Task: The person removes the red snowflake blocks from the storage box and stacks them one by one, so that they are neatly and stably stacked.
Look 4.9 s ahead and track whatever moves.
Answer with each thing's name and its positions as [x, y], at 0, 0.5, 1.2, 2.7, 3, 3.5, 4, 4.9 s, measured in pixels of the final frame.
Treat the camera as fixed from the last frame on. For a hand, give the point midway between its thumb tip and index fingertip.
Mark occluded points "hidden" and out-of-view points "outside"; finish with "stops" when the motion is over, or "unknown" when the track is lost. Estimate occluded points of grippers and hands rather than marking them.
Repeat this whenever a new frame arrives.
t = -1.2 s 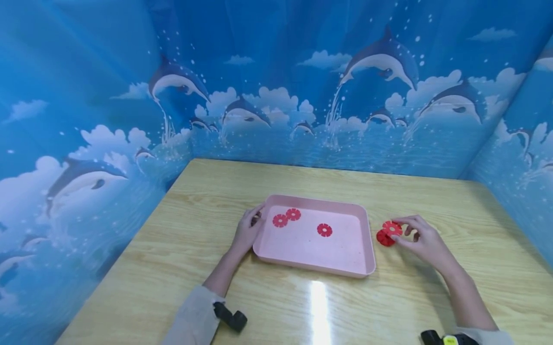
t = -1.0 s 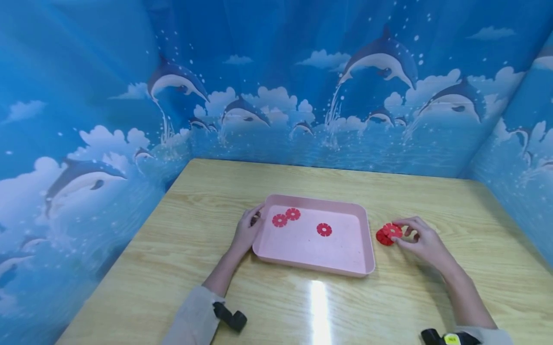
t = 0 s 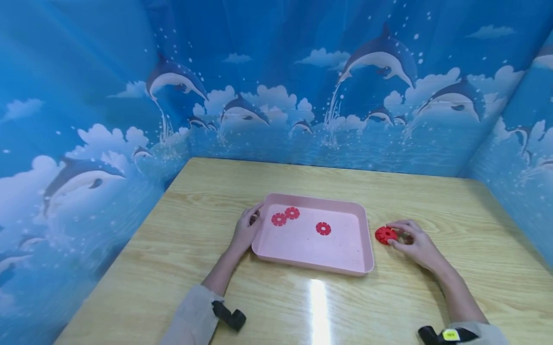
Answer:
right hand: [388, 234] [387, 234] [387, 233] [390, 226] [374, 218] [316, 215] [283, 214] [278, 220]

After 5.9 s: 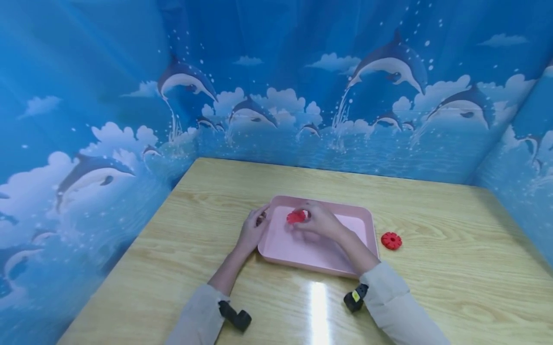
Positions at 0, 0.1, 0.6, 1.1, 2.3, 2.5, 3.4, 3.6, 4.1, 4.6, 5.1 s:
red snowflake block: [295, 218] [299, 218] [321, 220] [345, 220] [396, 230] [398, 233] [396, 236] stops
right hand: [293, 220] [298, 219] [321, 221] [346, 222] [397, 232] [400, 234] [397, 237] stops

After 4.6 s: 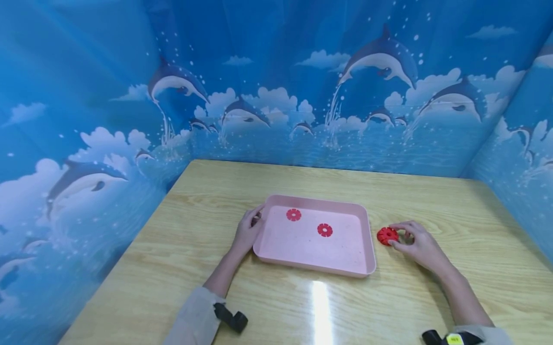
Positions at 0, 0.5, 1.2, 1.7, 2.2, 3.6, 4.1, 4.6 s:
right hand: [391, 235] [390, 235] [391, 235] [390, 235] [388, 229] [295, 215] stops

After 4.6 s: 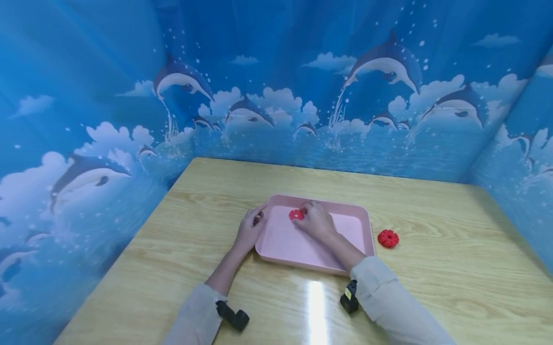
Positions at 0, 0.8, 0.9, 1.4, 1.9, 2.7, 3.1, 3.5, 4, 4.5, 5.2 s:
red snowflake block: [296, 216] [308, 216] [312, 217] [329, 216] [350, 216] [386, 224] [394, 228] [394, 231] [393, 233] stops
right hand: [296, 217] [307, 218] [310, 218] [331, 218] [352, 218] [388, 225] [396, 229] [396, 231] [394, 235] stops

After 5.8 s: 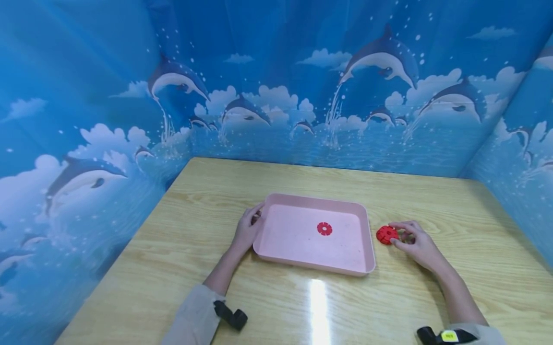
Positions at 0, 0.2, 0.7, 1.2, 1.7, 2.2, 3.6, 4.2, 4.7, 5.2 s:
red snowflake block: [324, 229] [324, 229] [324, 229] [324, 229] [324, 229] [324, 228] [323, 230] [328, 223] [351, 220] [375, 220]
right hand: [390, 232] [391, 232] [381, 224] [338, 224] [325, 228] [323, 230] [323, 231] [330, 226] [352, 222] [377, 222]

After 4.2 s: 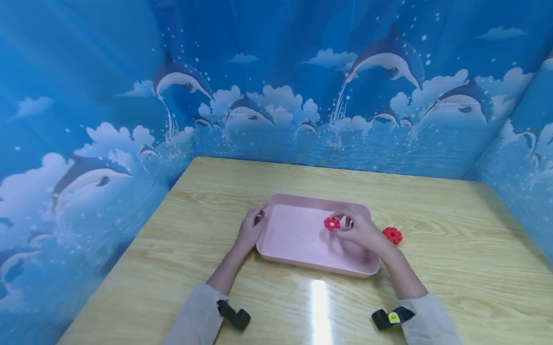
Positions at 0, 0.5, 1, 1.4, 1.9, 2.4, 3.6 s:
red snowflake block: [332, 223] [355, 221] [380, 221] [394, 225] [397, 229] stops
right hand: [333, 227] [356, 223] [381, 224] [394, 225] [399, 229] [397, 232] [397, 234]

